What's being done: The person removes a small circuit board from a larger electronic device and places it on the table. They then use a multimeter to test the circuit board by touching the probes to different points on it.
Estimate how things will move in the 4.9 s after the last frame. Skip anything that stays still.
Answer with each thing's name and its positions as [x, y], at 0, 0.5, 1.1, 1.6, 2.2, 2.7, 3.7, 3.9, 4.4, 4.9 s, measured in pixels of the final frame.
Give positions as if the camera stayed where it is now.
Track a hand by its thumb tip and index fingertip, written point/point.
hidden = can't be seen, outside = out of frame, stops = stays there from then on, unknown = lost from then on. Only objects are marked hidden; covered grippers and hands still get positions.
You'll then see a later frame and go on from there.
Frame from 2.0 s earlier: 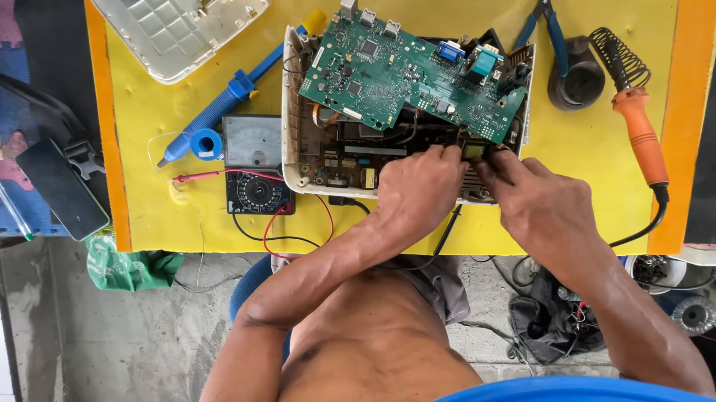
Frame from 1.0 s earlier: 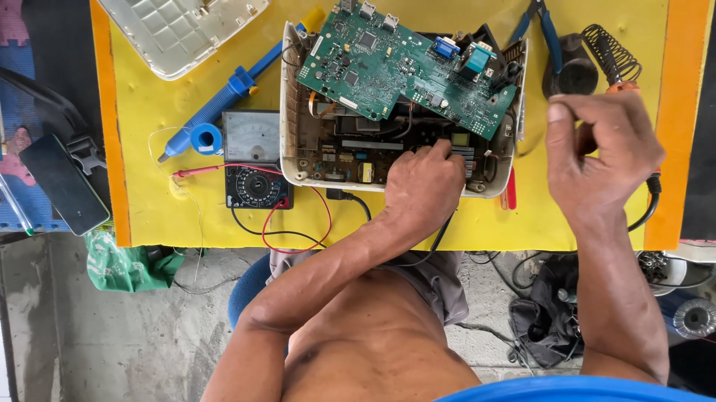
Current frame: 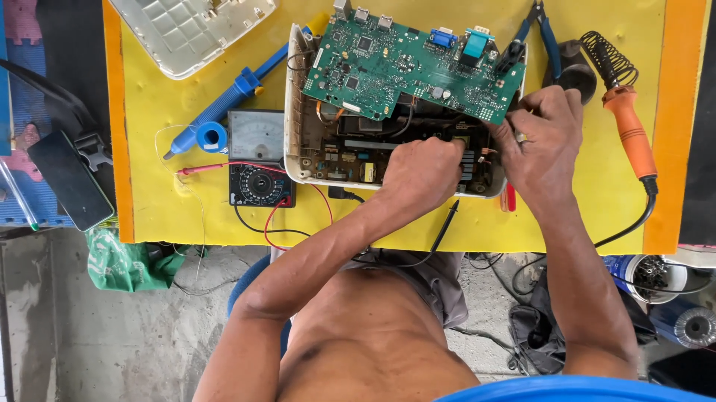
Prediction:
left hand: [444, 163]/[444, 169] [454, 162]/[462, 166] [428, 171]/[441, 172] [440, 170]/[433, 177] [421, 161]/[435, 167] [429, 163]/[441, 157] [436, 174]/[443, 174] [445, 171]/[446, 175] [445, 166]/[442, 176] [467, 134]/[469, 136]
right hand: [485, 118]/[509, 130] [495, 131]/[509, 137] [488, 143]/[508, 130] [487, 139]/[504, 143] [486, 142]/[508, 129] [490, 140]/[502, 130] [484, 129]/[482, 128] [478, 130]/[486, 123] [480, 122]/[484, 124] [486, 127]/[484, 132]

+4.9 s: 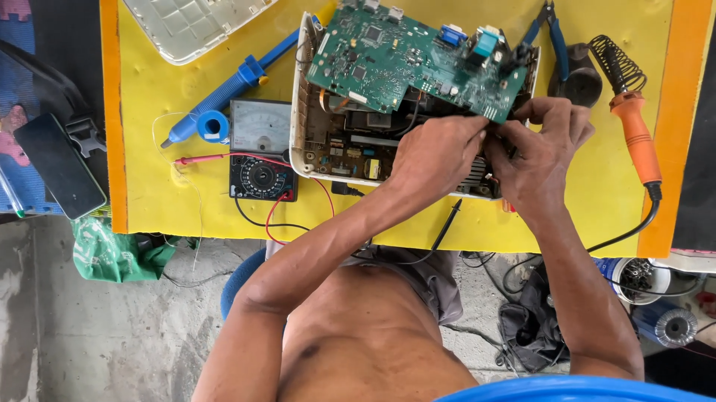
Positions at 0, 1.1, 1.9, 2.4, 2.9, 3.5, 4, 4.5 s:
left hand: [481, 134]/[481, 136] [466, 173]/[448, 175] [475, 162]/[454, 174] [481, 167]/[454, 168] [464, 166]/[458, 175] [469, 166]/[460, 173] [478, 165]/[464, 174] [483, 162]/[461, 172]
right hand: [498, 127]/[495, 132] [488, 126]/[494, 123] [488, 126]/[501, 130] [488, 133]/[496, 127] [488, 121]/[498, 132] [487, 122]/[496, 128] [492, 121]/[499, 127] [511, 125]/[510, 125]

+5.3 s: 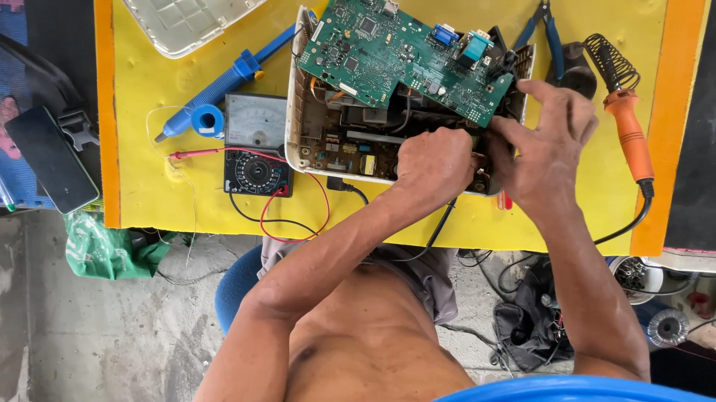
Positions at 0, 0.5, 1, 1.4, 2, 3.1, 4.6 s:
left hand: [479, 159]/[456, 162] [460, 163]/[453, 168] [484, 162]/[455, 165] [463, 170]/[461, 174] [454, 164]/[457, 167] [456, 147]/[464, 138] [444, 159]/[459, 145]
right hand: [482, 123]/[489, 119] [490, 123]/[492, 125] [510, 123]/[509, 120] [483, 124]/[494, 126] [488, 118]/[501, 134] [485, 129]/[515, 108] [483, 125]/[487, 131]

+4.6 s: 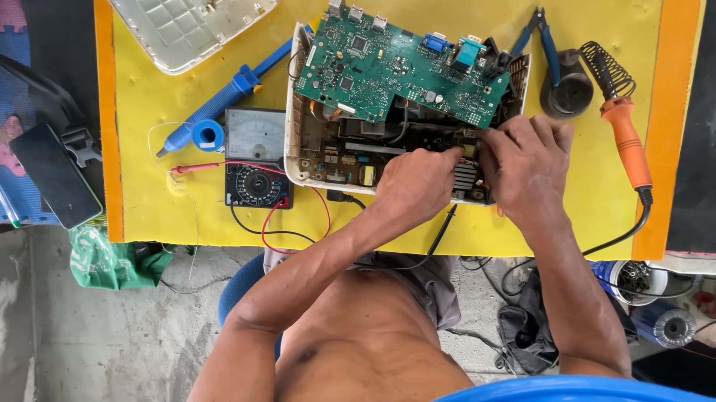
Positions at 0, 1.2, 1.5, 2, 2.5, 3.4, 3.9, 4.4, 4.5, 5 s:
left hand: [442, 169]/[457, 154] [441, 156]/[456, 158] [442, 155]/[452, 158] [458, 172]/[450, 164] [457, 167]/[449, 169] [449, 167]/[439, 179] [454, 168]/[439, 176] [465, 186]/[442, 172] [463, 186]/[441, 173] [463, 188]/[436, 170]
right hand: [479, 135]/[483, 141] [472, 167]/[480, 160] [476, 170]/[482, 160] [480, 168]/[484, 164] [509, 161]/[505, 155] [507, 159]/[492, 135] [491, 160]/[503, 130] [483, 159]/[493, 134] [485, 159]/[494, 134] [483, 151]/[498, 133]

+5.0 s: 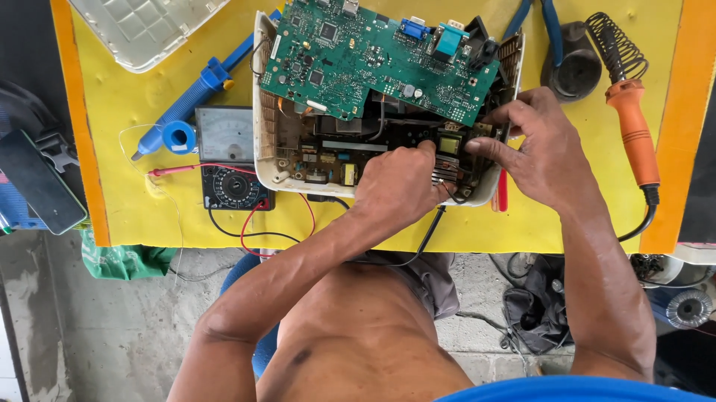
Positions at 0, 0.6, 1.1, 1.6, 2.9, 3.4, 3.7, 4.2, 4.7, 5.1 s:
left hand: [450, 187]/[421, 167] [448, 186]/[422, 167] [454, 189]/[424, 166] [452, 177]/[430, 166] [441, 178]/[434, 157] [433, 162]/[446, 147] [432, 162]/[445, 146] [431, 161]/[456, 134] [436, 164]/[445, 150] [426, 164]/[450, 152]
right hand: [470, 148]/[489, 126] [473, 142]/[489, 126] [479, 144]/[487, 125] [476, 146]/[486, 120] [460, 126]/[473, 136] [462, 126]/[473, 134] [467, 125]/[479, 133] [464, 130]/[479, 131] [467, 124]/[483, 138] [474, 121]/[487, 140]

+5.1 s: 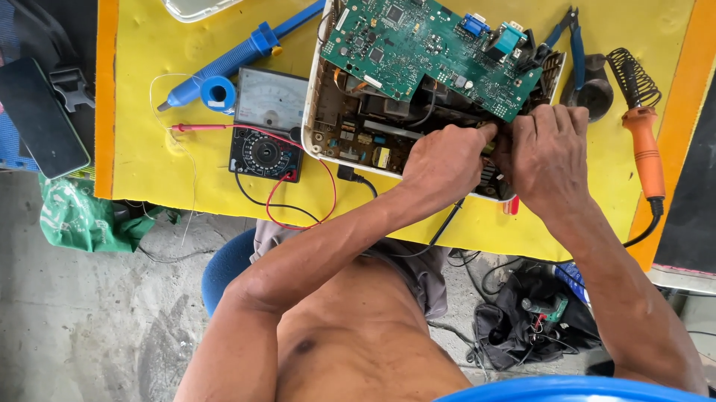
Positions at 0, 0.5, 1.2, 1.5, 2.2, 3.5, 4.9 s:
left hand: [466, 154]/[488, 146] [464, 158]/[488, 142] [461, 156]/[478, 143] [471, 156]/[471, 152] [473, 157]/[470, 151] [481, 163]/[481, 130] [474, 162]/[487, 132]
right hand: [514, 120]/[525, 139] [512, 127]/[525, 137] [519, 130]/[525, 131] [493, 133]/[509, 127] [498, 122]/[508, 138] [503, 127]/[517, 132] [542, 123]/[546, 130]

